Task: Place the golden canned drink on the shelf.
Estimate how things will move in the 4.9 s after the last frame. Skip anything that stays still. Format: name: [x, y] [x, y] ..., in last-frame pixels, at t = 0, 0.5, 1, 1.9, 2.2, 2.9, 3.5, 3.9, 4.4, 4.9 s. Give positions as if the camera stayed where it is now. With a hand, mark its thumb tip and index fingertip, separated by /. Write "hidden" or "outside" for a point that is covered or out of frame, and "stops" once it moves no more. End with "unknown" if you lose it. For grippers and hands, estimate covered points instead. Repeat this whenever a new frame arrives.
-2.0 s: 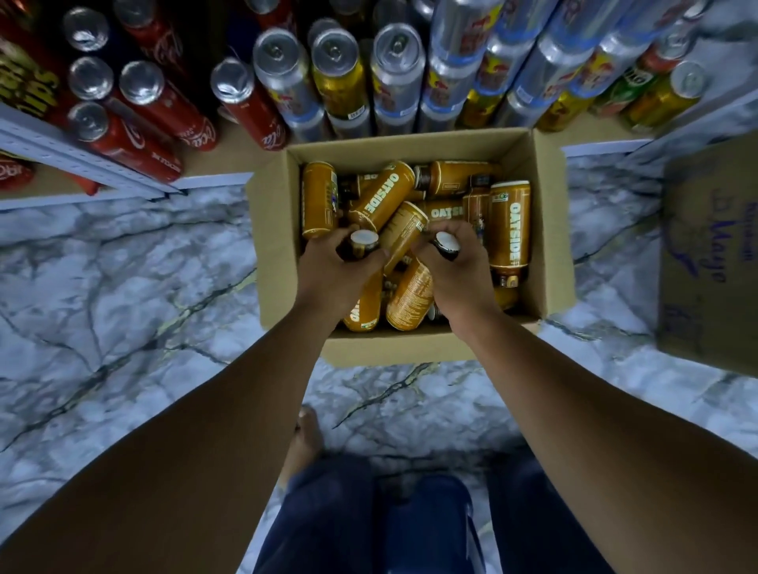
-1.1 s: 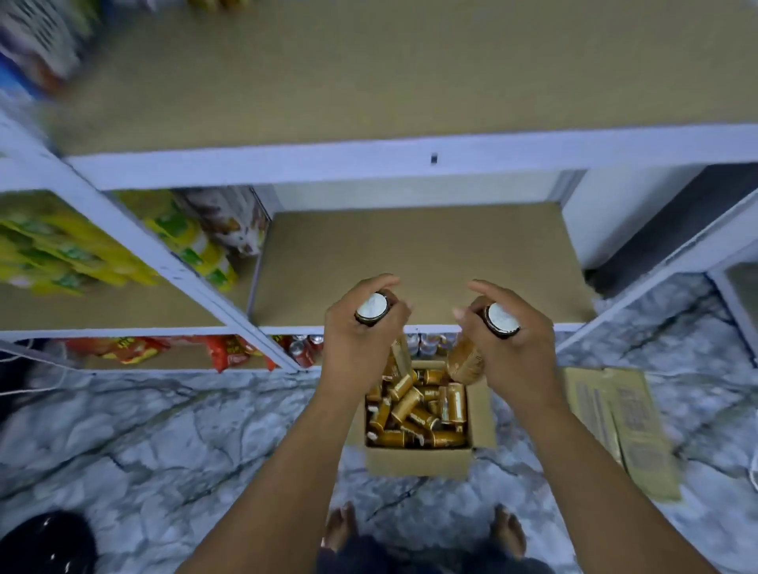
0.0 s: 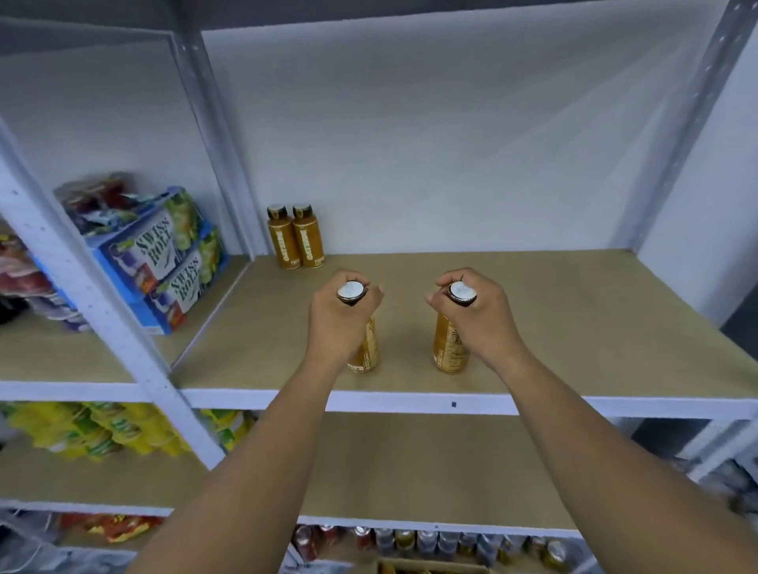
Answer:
golden Oatside bottle: [359, 331] [359, 304] [359, 304] [372, 295] [372, 295] [377, 296] stops
golden Oatside bottle: [452, 331] [417, 303] [421, 302] [410, 295] stops
left hand: [379, 288]/[372, 289] [379, 267]/[372, 264] [369, 321]/[345, 276] [384, 315]/[347, 267] [384, 314]/[347, 268] [389, 316]/[350, 269] stops
right hand: [428, 297]/[436, 289] [393, 270]/[401, 264] [418, 323]/[436, 273] [405, 319]/[425, 272] [403, 312]/[436, 265] [403, 312]/[435, 267] [403, 313]/[439, 265] [408, 316]/[432, 270] [414, 319]/[436, 270] [408, 317]/[433, 271]

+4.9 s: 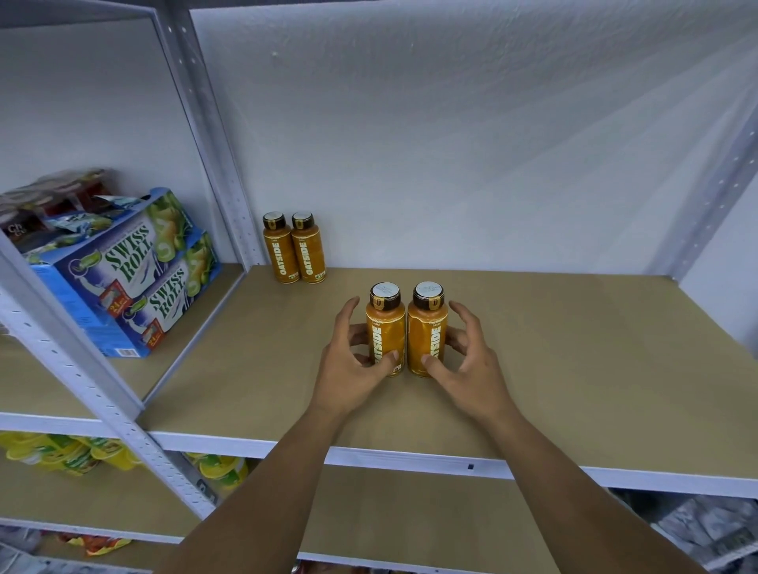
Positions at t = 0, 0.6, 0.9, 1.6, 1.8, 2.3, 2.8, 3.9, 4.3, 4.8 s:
golden Oatside bottle: [386, 329] [387, 329] [388, 328] [387, 329] [387, 328] [387, 325] [384, 286] [385, 250] stops
golden Oatside bottle: [428, 329] [427, 329] [427, 328] [427, 329] [427, 328] [425, 325] [417, 286] [414, 250] stops
left hand: [399, 350]/[355, 295] [399, 351]/[354, 297] [400, 348]/[355, 294] [396, 329]/[382, 271] [396, 332]/[378, 273] [394, 327]/[378, 273] [392, 288]/[378, 241] [390, 251]/[378, 212] [390, 251]/[378, 212] [385, 273]/[349, 229]
right hand: [420, 355]/[452, 302] [418, 355]/[449, 303] [418, 352]/[451, 301] [419, 333]/[441, 272] [422, 333]/[440, 273] [421, 329]/[435, 275] [412, 289]/[425, 244] [414, 249]/[421, 213] [412, 250]/[421, 214] [412, 267]/[438, 227]

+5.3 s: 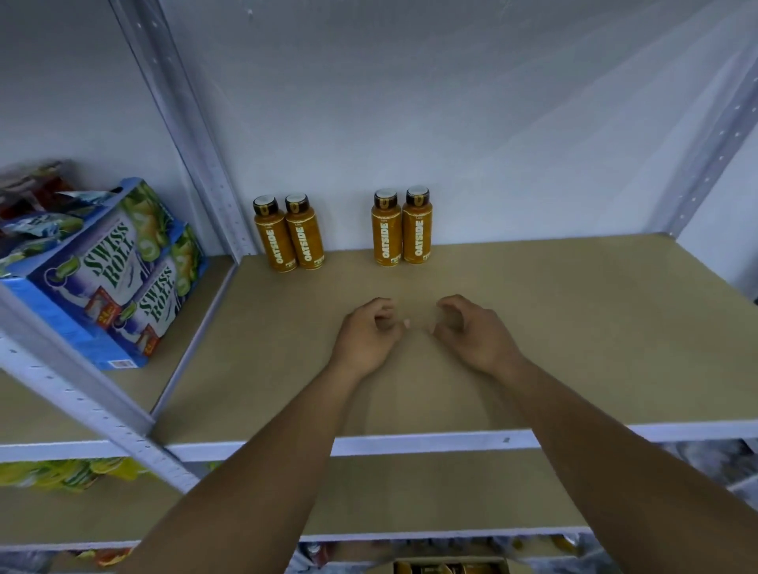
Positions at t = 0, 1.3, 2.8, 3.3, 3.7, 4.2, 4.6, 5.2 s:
left hand: [408, 321]/[395, 303] outside outside outside outside outside outside/[481, 547] [655, 530]/[606, 464]
right hand: [435, 328]/[438, 306] outside outside outside outside outside outside/[547, 562] [752, 531]/outside

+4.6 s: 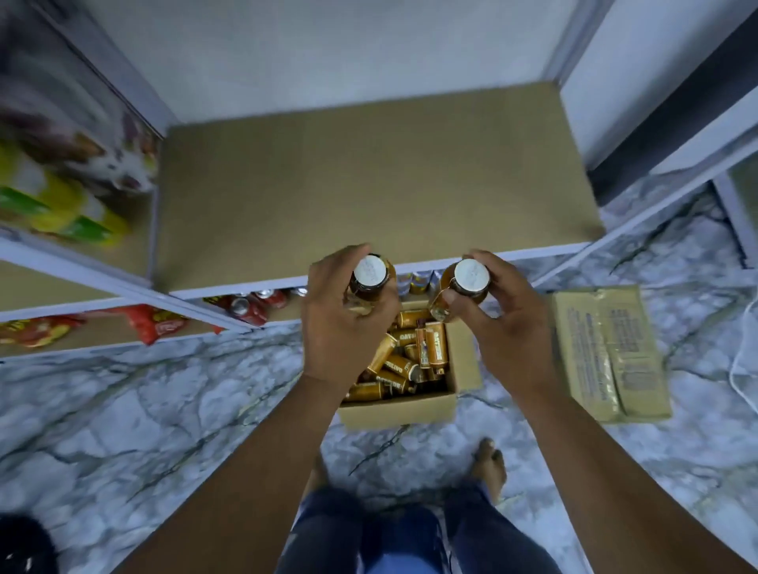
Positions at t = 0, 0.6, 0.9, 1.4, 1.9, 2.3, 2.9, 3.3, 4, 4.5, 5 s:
golden Oatside bottle: [458, 291] hidden hidden hidden hidden hidden outside outside outside hidden hidden

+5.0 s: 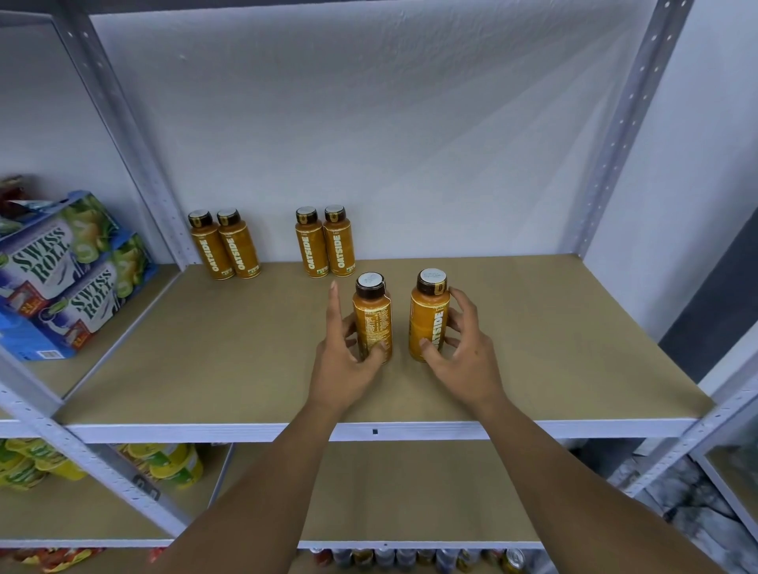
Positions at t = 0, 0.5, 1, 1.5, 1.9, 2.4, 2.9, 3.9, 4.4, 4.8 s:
golden Oatside bottle: [373, 317] [374, 319] [375, 318] [376, 318] [380, 318] [381, 317] [380, 318] [405, 295] [429, 258] [428, 244]
golden Oatside bottle: [429, 315] [429, 315] [429, 316] [426, 316] [422, 317] [419, 318] [419, 317] [441, 297] [458, 257] [456, 243]
left hand: [386, 344]/[330, 283] [393, 341]/[326, 282] [386, 345]/[331, 283] [389, 340]/[340, 283] [387, 341]/[353, 288] [390, 340]/[352, 285] [386, 320]/[364, 259] [411, 293]/[401, 246] [436, 254]/[425, 214] [434, 241]/[425, 204]
right hand: [419, 341]/[452, 288] [418, 340]/[451, 288] [421, 340]/[450, 287] [419, 340]/[446, 284] [414, 341]/[441, 286] [410, 343]/[438, 287] [413, 319]/[434, 262] [438, 295]/[450, 250] [459, 253]/[467, 218] [458, 238]/[464, 207]

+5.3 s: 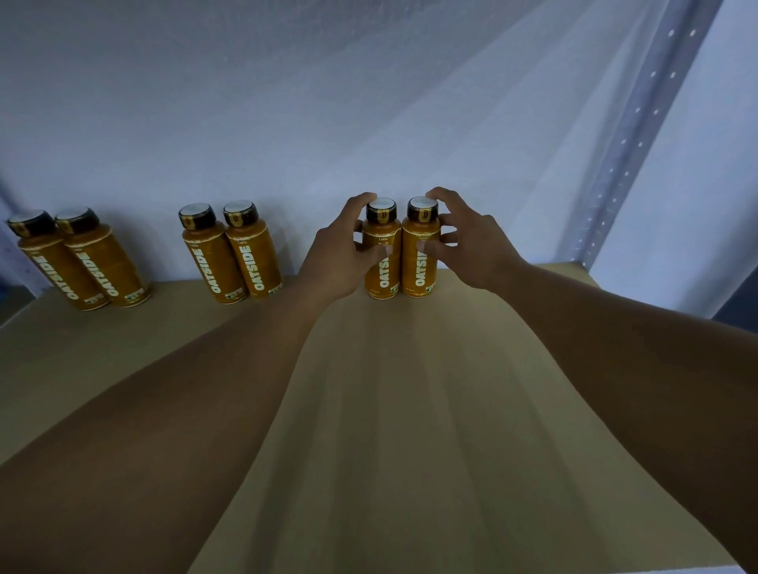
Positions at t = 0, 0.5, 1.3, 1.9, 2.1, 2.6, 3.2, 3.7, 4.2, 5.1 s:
left hand: [387, 248]/[372, 196] [388, 247]/[372, 194] [389, 248]/[361, 188] [388, 360]/[365, 328] [378, 438]/[363, 406] outside outside outside outside outside
right hand: [420, 242]/[429, 197] [421, 242]/[430, 195] [417, 247]/[434, 191] [431, 349]/[441, 320] [409, 427]/[416, 390] outside outside outside outside outside

